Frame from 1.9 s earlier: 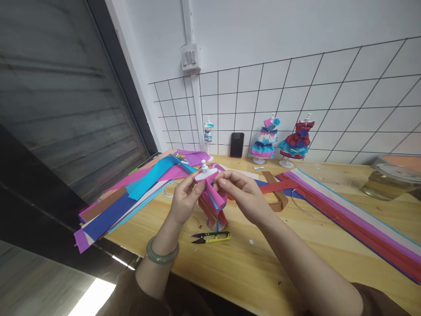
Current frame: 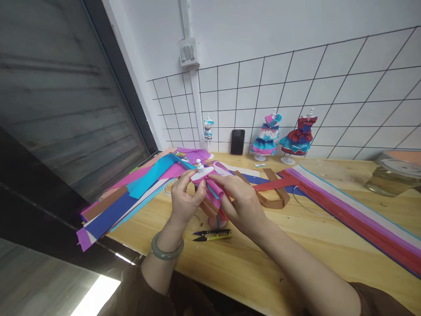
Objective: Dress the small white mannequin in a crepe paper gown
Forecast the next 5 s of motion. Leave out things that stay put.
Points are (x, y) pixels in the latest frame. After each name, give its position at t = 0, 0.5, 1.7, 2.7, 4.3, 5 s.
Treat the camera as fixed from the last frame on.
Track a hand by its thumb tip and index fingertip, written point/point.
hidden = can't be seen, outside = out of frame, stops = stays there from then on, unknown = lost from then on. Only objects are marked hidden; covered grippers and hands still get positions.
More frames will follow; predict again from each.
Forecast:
small white mannequin in pink and brown crepe paper gown: (212, 197) (212, 196) (213, 197) (217, 194) (218, 173) (220, 179)
black and yellow thread snips: (213, 234) (213, 234) (213, 234) (213, 234) (223, 205) (252, 149)
left hand: (203, 182)/(201, 171) (204, 182)/(202, 172) (207, 185)/(205, 172) (214, 175)/(209, 172) (216, 150)/(216, 147) (227, 164)/(231, 150)
right hand: (221, 189)/(206, 176) (212, 189)/(212, 184) (219, 180)/(217, 183) (223, 174)/(222, 168) (223, 212)/(221, 213) (248, 156)/(249, 155)

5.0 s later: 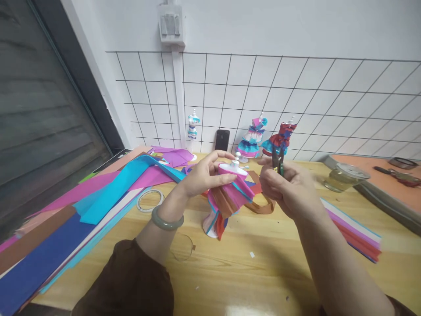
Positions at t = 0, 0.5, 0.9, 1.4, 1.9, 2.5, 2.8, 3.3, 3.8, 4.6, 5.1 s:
small white mannequin in pink and brown crepe paper gown: (226, 197) (242, 213) (242, 207) (221, 183) (211, 181) (211, 181) (212, 181) (212, 181) (214, 183) stops
black and yellow thread snips: (278, 163) (298, 182) (303, 174) (294, 167) (238, 189) (230, 204) (231, 200) (231, 197) (234, 196) stops
left hand: (237, 178)/(236, 159) (258, 203)/(266, 169) (251, 191)/(259, 162) (216, 150)/(208, 137) (206, 148)/(198, 137) (204, 150)/(198, 136) (205, 150)/(200, 137) (205, 150)/(198, 137) (208, 153)/(201, 137) stops
right hand: (266, 169)/(260, 165) (262, 183)/(261, 182) (266, 176)/(262, 168) (266, 168)/(268, 169) (235, 186)/(235, 202) (227, 187)/(219, 211) (226, 181)/(220, 206) (227, 180)/(221, 203) (229, 178)/(222, 201) (231, 177)/(223, 199) (230, 177)/(222, 197)

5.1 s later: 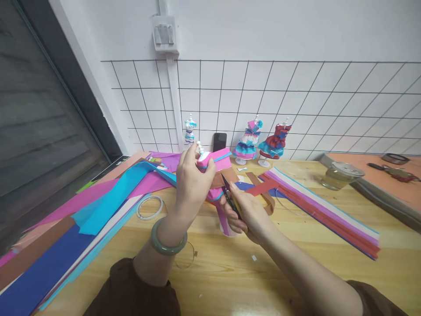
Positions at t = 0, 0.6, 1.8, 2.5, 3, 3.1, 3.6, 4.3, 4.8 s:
small white mannequin in pink and brown crepe paper gown: (215, 188) (214, 186) (215, 184) (216, 183) (220, 186) (221, 186) (221, 187) (224, 188) (225, 189)
black and yellow thread snips: (232, 199) (229, 198) (232, 197) (232, 197) (237, 197) (237, 196) (236, 198) (239, 194) (240, 194)
left hand: (209, 160)/(201, 143) (207, 159)/(197, 141) (208, 159)/(198, 141) (208, 158)/(202, 147) (215, 162)/(209, 148) (215, 162)/(210, 148) (215, 162)/(209, 147) (218, 164)/(212, 147) (220, 166)/(213, 147)
right hand: (228, 182)/(222, 202) (229, 185)/(218, 201) (230, 183)/(226, 205) (231, 183)/(225, 203) (236, 181)/(231, 205) (235, 182)/(231, 204) (233, 182)/(231, 205) (236, 180)/(238, 211) (236, 180)/(247, 214)

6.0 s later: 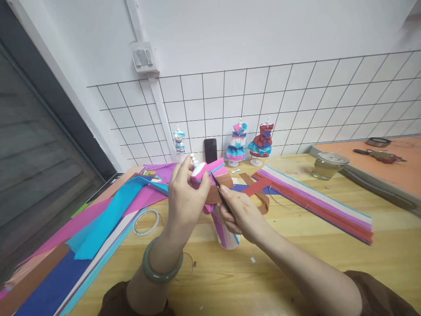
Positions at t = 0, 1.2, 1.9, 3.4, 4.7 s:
small white mannequin in pink and brown crepe paper gown: (212, 195) (213, 197) (208, 195) (223, 200) (220, 154)
black and yellow thread snips: (224, 198) (224, 197) (220, 190) (262, 162) (296, 157)
left hand: (204, 173)/(195, 155) (206, 174)/(197, 155) (198, 171)/(181, 148) (222, 182)/(220, 162) (174, 161)/(178, 166)
right hand: (220, 185)/(233, 218) (220, 185)/(231, 212) (218, 191)/(228, 210) (244, 170)/(248, 183) (270, 154)/(270, 165)

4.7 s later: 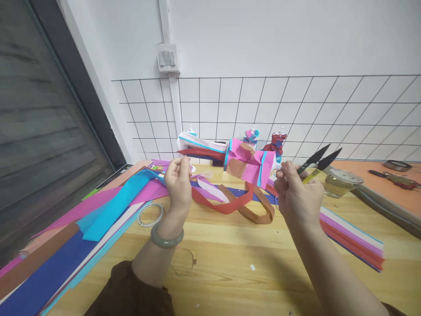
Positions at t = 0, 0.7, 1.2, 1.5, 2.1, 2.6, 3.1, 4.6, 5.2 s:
small white mannequin in pink and brown crepe paper gown: (234, 157) (223, 163) (217, 167) (214, 168) (203, 168) (193, 165) (196, 164) (199, 163) (200, 164)
black and yellow thread snips: (312, 169) (296, 174) (290, 175) (289, 176) (274, 175) (241, 195) (241, 191) (245, 190) (244, 188)
left hand: (189, 158)/(192, 163) (209, 171)/(209, 170) (202, 161)/(202, 162) (205, 164)/(207, 164) (198, 163)/(198, 162) (191, 159)/(187, 159) (196, 160)/(191, 157) (196, 161)/(196, 159) (197, 162)/(196, 159)
right hand: (286, 162)/(283, 173) (270, 167)/(271, 179) (267, 170)/(267, 183) (265, 171)/(264, 183) (259, 172)/(255, 170) (241, 187)/(255, 208) (243, 183)/(252, 207) (246, 179)/(253, 201) (247, 179)/(252, 202)

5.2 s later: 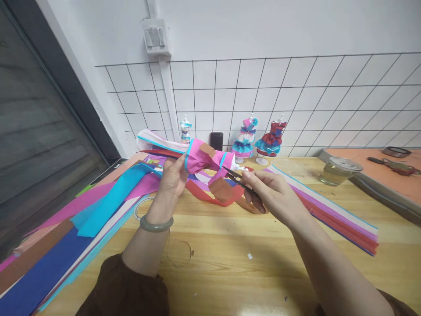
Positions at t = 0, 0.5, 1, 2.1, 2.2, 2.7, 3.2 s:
right hand: (244, 171)/(248, 194) (244, 170)/(248, 196) (243, 171)/(248, 195) (242, 173)/(250, 199) (241, 174)/(247, 198) (240, 175)/(256, 198) (239, 176)/(252, 199)

